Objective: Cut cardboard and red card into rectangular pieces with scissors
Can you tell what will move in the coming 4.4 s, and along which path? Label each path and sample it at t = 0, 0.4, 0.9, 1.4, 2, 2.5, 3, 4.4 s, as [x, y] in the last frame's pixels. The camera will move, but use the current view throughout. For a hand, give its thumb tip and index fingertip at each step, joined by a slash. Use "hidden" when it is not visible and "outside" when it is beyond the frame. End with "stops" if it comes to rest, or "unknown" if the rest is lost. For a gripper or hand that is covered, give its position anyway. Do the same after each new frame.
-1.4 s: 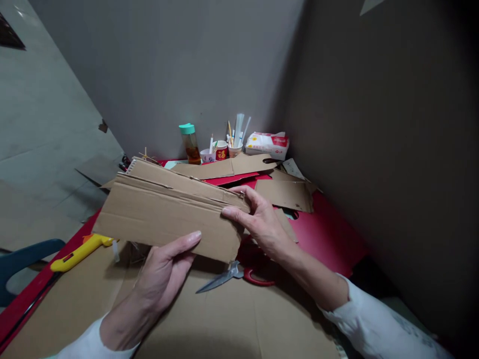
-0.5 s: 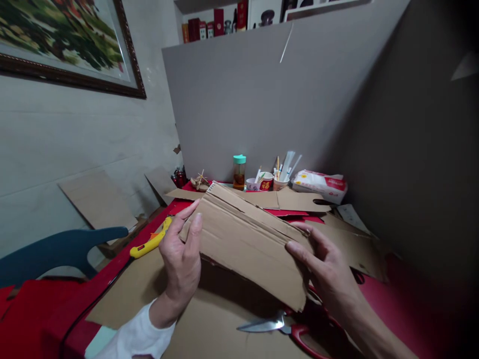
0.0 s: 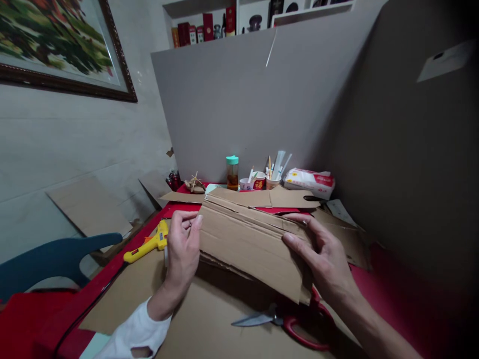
folded brown cardboard piece: [254, 244] [257, 238] [253, 239] [252, 241] [234, 227] [233, 224] [211, 244] [181, 218]
red-handled scissors: [277, 318] [277, 318] [277, 318] [277, 318] [277, 318] [277, 318] [277, 318] [295, 236]
left hand: [203, 215]/[197, 216] [215, 219]/[208, 200] [216, 222]/[208, 201] [223, 228]/[208, 203] [208, 217]/[189, 194] [227, 232]/[225, 250] [241, 254]/[230, 304] [202, 220]/[196, 259]
right hand: [285, 233]/[284, 221] [290, 226]/[297, 206] [296, 231]/[301, 201] [291, 229]/[294, 228] [278, 246]/[268, 221] [274, 245]/[267, 224] [262, 253]/[254, 237] [282, 247]/[283, 224]

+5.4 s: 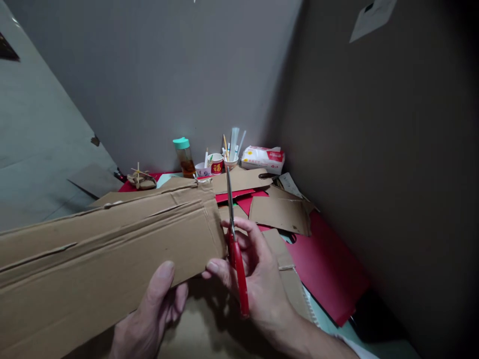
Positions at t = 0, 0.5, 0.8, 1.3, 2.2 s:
folded brown cardboard piece: [112, 264] [113, 262] [130, 258] [58, 275] [90, 260]
red-handled scissors: [234, 244] [241, 236] [235, 234] [217, 249] [215, 271]
left hand: [174, 262]/[185, 306] [165, 252]/[194, 296] [167, 253]/[199, 290] [144, 247]/[161, 271] [154, 243]/[166, 245]
right hand: [201, 270]/[224, 227] [212, 248]/[231, 227] [214, 248]/[230, 229] [201, 265]/[215, 240] [192, 283]/[197, 276]

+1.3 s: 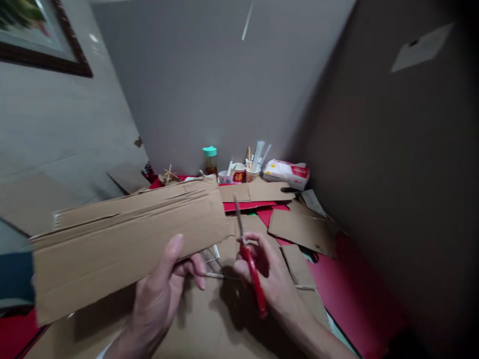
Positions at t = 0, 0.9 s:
folded brown cardboard piece: [131, 244] [148, 238]
red-handled scissors: [245, 251] [246, 271]
left hand: [188, 236]/[199, 260] [193, 235]/[200, 240]
right hand: [232, 262]/[242, 244] [227, 276]/[227, 272]

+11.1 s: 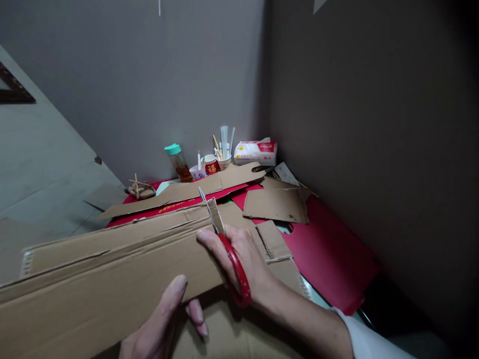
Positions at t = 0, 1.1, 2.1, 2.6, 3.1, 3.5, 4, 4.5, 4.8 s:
folded brown cardboard piece: [116, 279] [175, 275] [198, 287] [201, 285] [195, 265] [174, 253] [145, 248] [115, 243] [126, 243]
red-handled scissors: [223, 239] [232, 246] [234, 232] [234, 232] [233, 224] [251, 212] [294, 175] [228, 259] [221, 270]
left hand: [186, 275]/[195, 311] [186, 315]/[201, 296] [205, 328]/[226, 291] [201, 302]/[218, 258] [205, 275]/[201, 245] [178, 258]/[177, 241] [150, 250]/[149, 233] [119, 242]/[115, 236] [131, 245]/[129, 231]
right hand: [199, 227]/[205, 254] [211, 273]/[227, 258] [208, 266]/[219, 236] [206, 262]/[217, 235] [201, 248]/[221, 223] [232, 217]/[241, 217] [269, 181]/[275, 174] [214, 300]/[220, 264] [208, 310]/[205, 272]

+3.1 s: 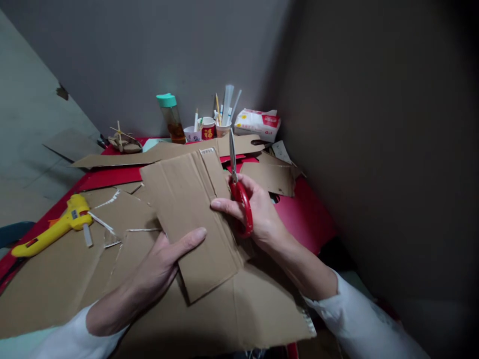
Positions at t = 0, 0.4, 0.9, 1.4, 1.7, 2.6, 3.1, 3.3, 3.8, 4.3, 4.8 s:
folded brown cardboard piece: [195, 217] [173, 206] [144, 197] [109, 188] [122, 190] [130, 196] [127, 196] [124, 194] [120, 192] [131, 197] [141, 203]
red-handled scissors: [237, 185] [252, 178] [306, 146] [227, 214] [220, 222] [221, 223] [219, 221] [222, 219] stops
left hand: [204, 225]/[197, 203] [179, 210]/[175, 196] [150, 199]/[146, 184] [114, 188]/[108, 182] [129, 192]/[123, 180] [124, 197]/[128, 182] [125, 197]/[126, 182] [122, 196]/[124, 182] [129, 197]/[126, 181] [134, 198]/[130, 183] [155, 205]/[142, 188]
right hand: [206, 202]/[223, 184] [234, 180]/[239, 183] [282, 148]/[286, 143] [215, 243]/[217, 219] [208, 250]/[204, 224] [212, 243]/[202, 217] [208, 250]/[205, 215] [214, 247]/[206, 229] [210, 242]/[215, 234] [211, 224]/[229, 243] [209, 238]/[229, 235]

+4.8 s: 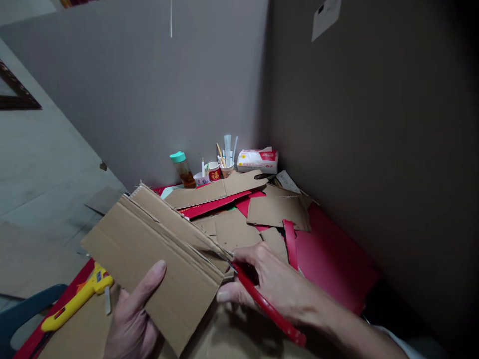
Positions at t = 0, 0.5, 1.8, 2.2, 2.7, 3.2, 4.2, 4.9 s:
folded brown cardboard piece: [157, 261] [162, 257] [165, 258] [169, 263] [167, 266] hidden [179, 273] [160, 264]
red-handled scissors: [238, 270] [236, 272] [237, 270] [238, 271] [236, 271] [232, 267] [232, 263] [226, 264]
left hand: [169, 263]/[158, 243] [176, 259]/[164, 243] [188, 269]/[168, 242] [191, 265]/[172, 243] [197, 279]/[175, 248] unknown
right hand: [223, 298]/[245, 292] [215, 281]/[234, 293] [217, 294]/[221, 252] [216, 285]/[222, 263] [215, 287]/[223, 275] [209, 272]/[223, 282] [210, 260]/[227, 282] [213, 279]/[209, 268]

